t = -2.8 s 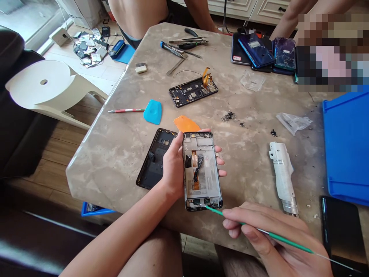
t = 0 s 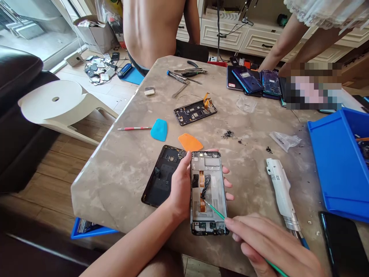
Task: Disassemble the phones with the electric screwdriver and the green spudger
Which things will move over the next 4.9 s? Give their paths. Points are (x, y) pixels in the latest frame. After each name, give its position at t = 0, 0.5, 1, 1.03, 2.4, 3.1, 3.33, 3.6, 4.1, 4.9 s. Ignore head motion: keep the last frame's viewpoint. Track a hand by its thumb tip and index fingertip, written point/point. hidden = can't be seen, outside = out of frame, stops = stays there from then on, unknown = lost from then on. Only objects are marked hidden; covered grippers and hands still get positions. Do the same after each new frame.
opened phone frame with orange flex cable: (208, 192) (210, 193) (209, 191) (209, 191) (208, 192) (205, 189) (203, 187) (203, 187) (203, 186) (203, 182)
green spudger: hidden (245, 233) (238, 234) (238, 234) (247, 227) (239, 228) (237, 228) (238, 229) (236, 229) (226, 223)
left hand: (191, 152)/(220, 151) (189, 153)/(215, 150) (188, 152)/(213, 148) (188, 152)/(213, 148) (188, 153)/(210, 150) (186, 155)/(218, 160) (182, 152)/(215, 160) (182, 153)/(215, 160) (182, 152)/(214, 158) (180, 152)/(211, 158)

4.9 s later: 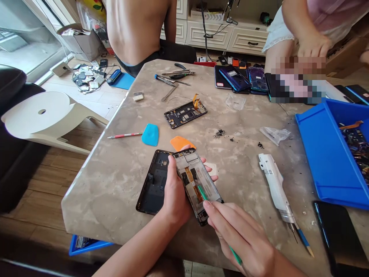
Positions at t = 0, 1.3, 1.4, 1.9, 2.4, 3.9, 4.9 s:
opened phone frame with orange flex cable: (197, 185) (201, 195) (202, 196) (201, 196) (203, 198) (205, 202) (208, 204)
green spudger: (220, 225) (281, 219) (274, 227) (260, 213) (259, 211) (257, 212) (266, 204)
left hand: (172, 156)/(203, 160) (181, 155)/(204, 151) (181, 155)/(203, 150) (181, 154)/(204, 150) (184, 154)/(203, 148) (191, 159)/(210, 152) (196, 163)/(211, 154)
right hand: (218, 221)/(205, 206) (260, 203)/(250, 194) (252, 211)/(236, 207) (242, 206)/(229, 199) (243, 203)/(230, 198) (238, 208)/(228, 192) (249, 194)/(237, 182)

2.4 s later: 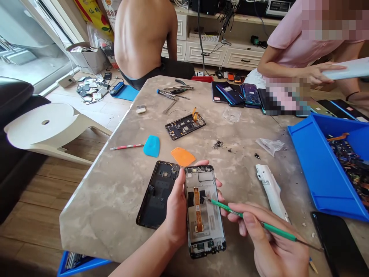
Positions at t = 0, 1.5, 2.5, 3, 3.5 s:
opened phone frame with orange flex cable: (204, 210) (206, 214) (209, 217) stops
green spudger: (258, 223) (256, 224) (264, 216) (260, 213) (252, 203)
left hand: (185, 166)/(203, 159) (192, 172)/(210, 163) (198, 175)/(211, 165) (197, 175)/(213, 166) (192, 183)/(204, 171)
right hand: (243, 215)/(230, 209) (239, 220)/(228, 204) (248, 206)/(236, 194) (244, 205)/(234, 190) (242, 196)/(233, 189)

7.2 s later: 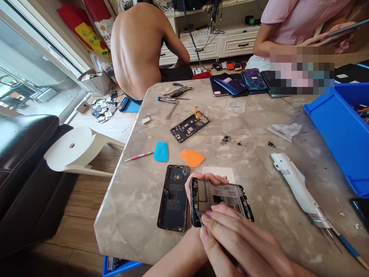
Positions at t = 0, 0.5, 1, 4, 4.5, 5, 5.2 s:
opened phone frame with orange flex cable: hidden hidden (204, 199) (228, 191) (217, 181) (208, 179) (205, 178)
green spudger: hidden hidden (247, 229) hidden (211, 214) (220, 229) (226, 224)
right hand: (219, 237)/(197, 243) (220, 227)/(202, 234) (230, 216)/(221, 209) unknown

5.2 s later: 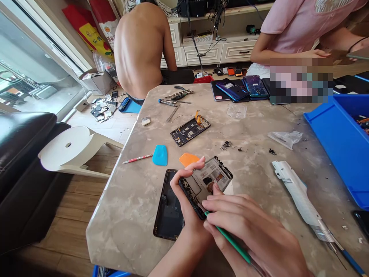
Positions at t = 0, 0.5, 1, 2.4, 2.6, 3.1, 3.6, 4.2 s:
opened phone frame with orange flex cable: (206, 185) (208, 185) (214, 188) (219, 190) (220, 190) (224, 194) (233, 226) (238, 231)
green spudger: (228, 238) (279, 193) (270, 217) (267, 207) (267, 208) (283, 208) (357, 213) (318, 217)
left hand: (214, 185)/(193, 179) (219, 188)/(203, 178) (222, 190)/(218, 187) (231, 200)/(220, 188) (231, 200)/(220, 188) (235, 202)/(220, 182) (199, 179)/(245, 185) (207, 177)/(257, 191)
right hand: (215, 223)/(205, 224) (245, 185)/(235, 197) (222, 210)/(217, 216) (226, 207)/(223, 215) (227, 209)/(224, 217) (242, 198)/(228, 201) (342, 187)/(293, 199) (272, 211)/(269, 208)

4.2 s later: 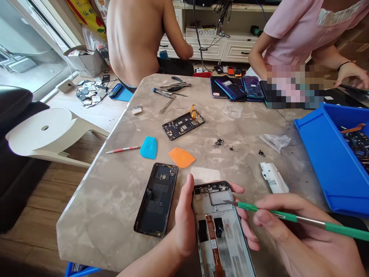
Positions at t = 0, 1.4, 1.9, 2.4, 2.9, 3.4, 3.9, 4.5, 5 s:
opened phone frame with orange flex cable: (221, 231) (225, 239) (225, 238) (227, 236) stops
green spudger: (300, 220) (285, 212) (283, 210) (281, 208) (289, 210) (287, 210) (285, 210) (283, 208) (287, 234)
left hand: (195, 174)/(244, 191) (204, 175)/(255, 203) (207, 177)/(256, 207) (210, 177)/(248, 195) (216, 188)/(240, 191) (215, 185)/(248, 195) (214, 184)/(251, 197) (214, 185)/(252, 201) (211, 180)/(233, 188)
right hand: (257, 212)/(254, 208) (260, 206)/(241, 196) (257, 201)/(240, 195) (257, 200)/(244, 196) (265, 201)/(249, 195) (265, 203)/(248, 195) (260, 200)/(246, 194) (260, 200)/(246, 193) (249, 216)/(239, 202)

